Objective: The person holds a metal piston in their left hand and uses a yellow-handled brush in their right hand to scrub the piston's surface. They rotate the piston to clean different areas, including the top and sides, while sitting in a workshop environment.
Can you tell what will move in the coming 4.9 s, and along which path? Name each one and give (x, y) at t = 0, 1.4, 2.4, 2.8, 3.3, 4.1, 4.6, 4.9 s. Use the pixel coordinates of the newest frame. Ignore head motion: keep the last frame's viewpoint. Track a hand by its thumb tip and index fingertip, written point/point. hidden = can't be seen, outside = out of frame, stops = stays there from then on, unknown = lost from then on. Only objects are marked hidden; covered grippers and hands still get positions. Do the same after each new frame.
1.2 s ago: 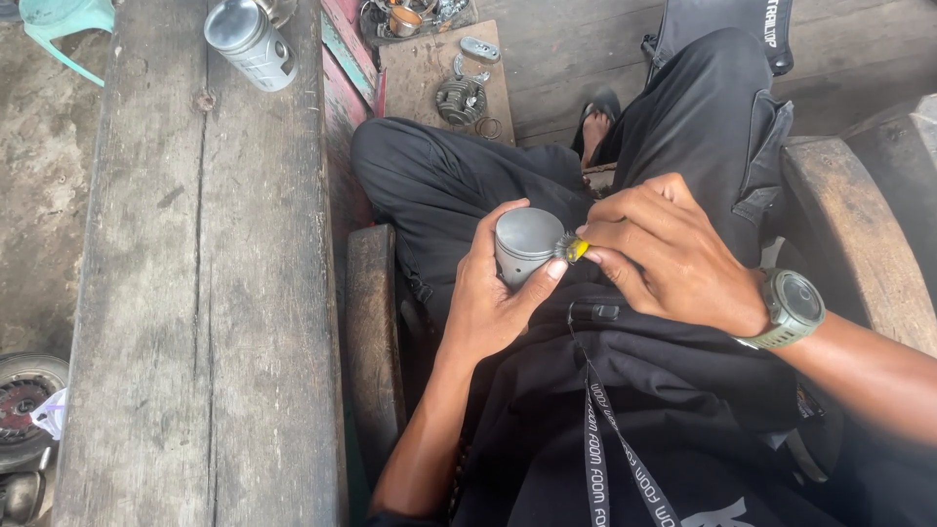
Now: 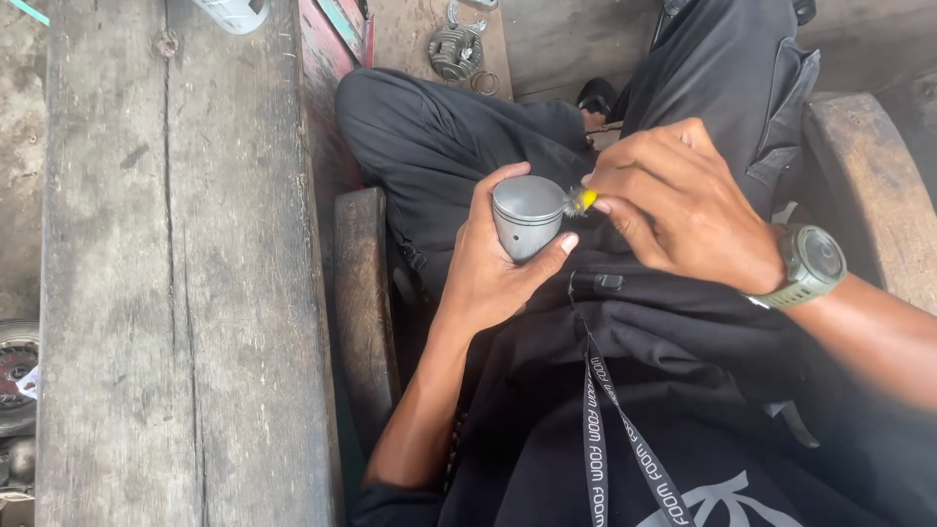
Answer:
yellow-handled brush: (587, 199) (575, 218) (574, 214) (575, 212) (582, 195) (576, 210) (588, 184) (583, 195)
left hand: (572, 241)/(528, 169) (567, 239)/(526, 173) (568, 237)/(524, 171) (566, 237)/(522, 172) (568, 236)/(522, 170) (553, 235)/(518, 163) (570, 234)/(513, 158) (573, 235)/(513, 160)
right hand: (602, 200)/(590, 191) (588, 216)/(581, 208) (589, 215)/(586, 208) (589, 213)/(588, 207) (594, 200)/(592, 192) (591, 208)/(589, 201) (597, 190)/(596, 183) (595, 195)/(593, 188)

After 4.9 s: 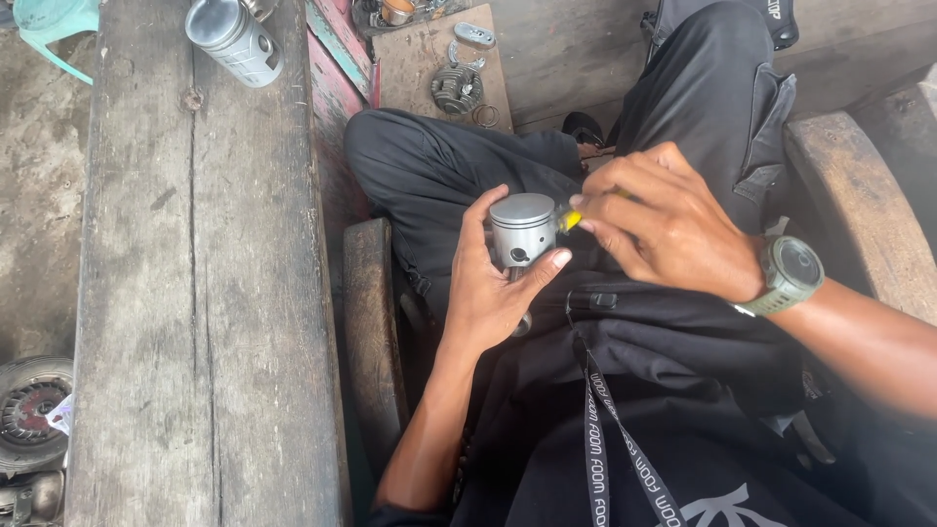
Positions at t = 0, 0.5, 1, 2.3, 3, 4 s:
left hand: (564, 257)/(507, 190) (566, 255)/(505, 191) (567, 256)/(502, 188) (529, 266)/(502, 181) (513, 263)/(508, 187) (521, 257)/(512, 186)

